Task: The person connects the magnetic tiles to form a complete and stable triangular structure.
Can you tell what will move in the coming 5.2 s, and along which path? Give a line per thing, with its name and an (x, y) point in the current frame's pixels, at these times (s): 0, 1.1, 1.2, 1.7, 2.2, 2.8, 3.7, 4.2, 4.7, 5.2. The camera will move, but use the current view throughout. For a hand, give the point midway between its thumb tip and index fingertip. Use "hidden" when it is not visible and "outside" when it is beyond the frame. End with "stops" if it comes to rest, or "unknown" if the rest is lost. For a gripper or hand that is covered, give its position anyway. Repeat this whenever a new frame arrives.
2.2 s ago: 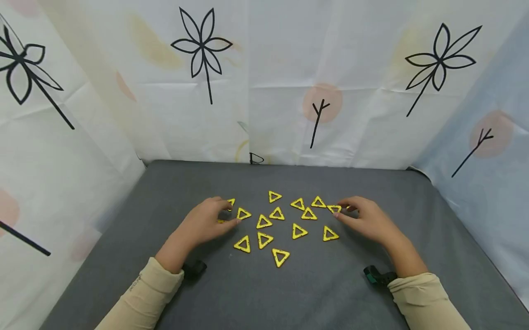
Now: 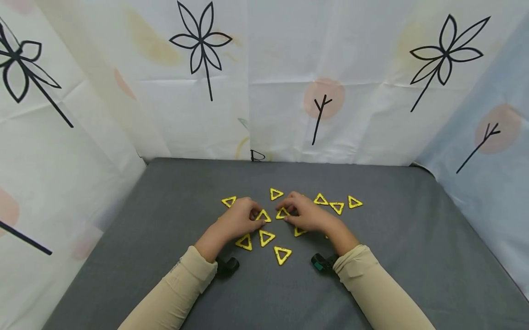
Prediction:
yellow and red triangular magnetic tile: (244, 212) (244, 212) (244, 212) (244, 212) (244, 212) (244, 212) (246, 211) (250, 211) (256, 211) (260, 212)
left hand: (263, 221) (267, 222) (267, 221) (267, 222) (266, 220) (239, 207) (243, 212) (247, 211) (254, 211) (258, 213)

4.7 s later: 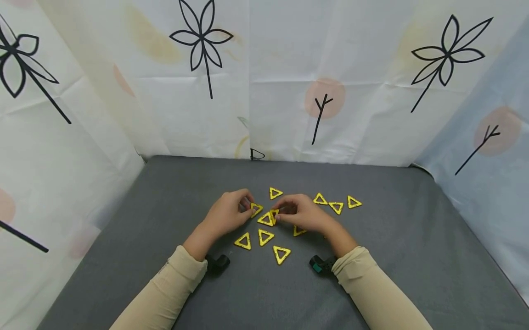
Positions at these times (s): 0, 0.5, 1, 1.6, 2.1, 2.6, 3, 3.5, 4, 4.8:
yellow and red triangular magnetic tile: (255, 210) (259, 211) (261, 213) (266, 215) (267, 217) (267, 217) (267, 217) (267, 218) (266, 217) (263, 214)
left hand: (254, 209) (257, 212) (259, 213) (263, 218) (265, 220) (267, 217) (267, 219) (268, 219) (267, 218) (263, 216)
right hand: (273, 215) (272, 216) (272, 216) (272, 215) (270, 216) (271, 217) (271, 219) (271, 219) (274, 215) (291, 210)

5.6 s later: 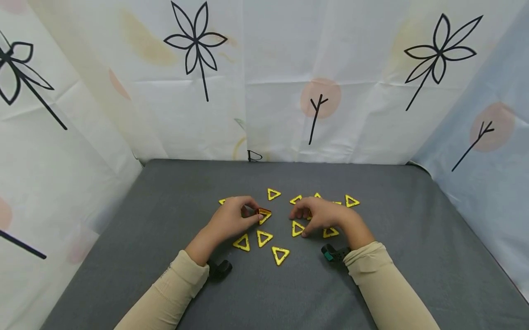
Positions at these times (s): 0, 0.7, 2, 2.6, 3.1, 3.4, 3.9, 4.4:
yellow and red triangular magnetic tile: (298, 228) (293, 221) (288, 219) (280, 219) (275, 218) stops
right hand: (295, 229) (291, 222) (288, 220) (280, 221) (276, 220) (275, 219) stops

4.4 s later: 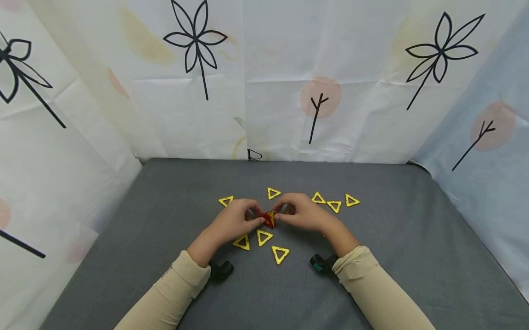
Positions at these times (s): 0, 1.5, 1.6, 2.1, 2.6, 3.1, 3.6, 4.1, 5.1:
yellow and red triangular magnetic tile: hidden hidden hidden (312, 214) (312, 214) (312, 213) (312, 213) (309, 212) (303, 205)
left hand: (263, 221) (262, 222) (263, 222) (261, 225) (263, 236) (263, 240) (263, 237) stops
right hand: (273, 216) (276, 213) (277, 211) (289, 202) (300, 204) (307, 213) (308, 216) (306, 213) (300, 207)

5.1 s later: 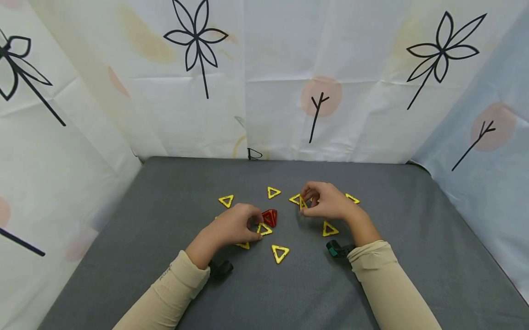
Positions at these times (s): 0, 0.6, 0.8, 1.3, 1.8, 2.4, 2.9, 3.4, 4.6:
yellow and red triangular magnetic tile: (303, 204) (301, 205) (299, 205) (297, 206) (295, 207) (292, 208) (276, 221) (273, 227) (276, 228)
right hand: (301, 206) (296, 208) (294, 208) (291, 209) (290, 209) (287, 211) (272, 225) (268, 231) (272, 231)

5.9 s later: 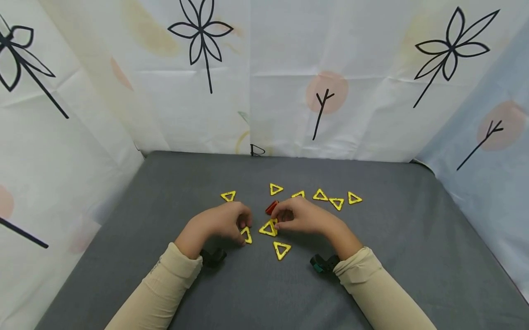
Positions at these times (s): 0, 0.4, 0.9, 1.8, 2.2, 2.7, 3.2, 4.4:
yellow and red triangular magnetic tile: (275, 225) (275, 225) (273, 225) (269, 225) (268, 225) (266, 223) (265, 220) (259, 220)
yellow and red triangular magnetic tile: (246, 236) (247, 226) (256, 218) (261, 221) (261, 223) (260, 222) (258, 222) (258, 228)
yellow and red triangular magnetic tile: (281, 249) (281, 249) (281, 249) (281, 249) (281, 249) (281, 249) (281, 249) (275, 230)
left hand: (245, 238) (248, 225) (256, 219) (260, 223) (261, 222) (263, 224) (259, 223) (257, 225)
right hand: (273, 226) (273, 226) (272, 225) (267, 224) (268, 224) (276, 236) (280, 249) (277, 235)

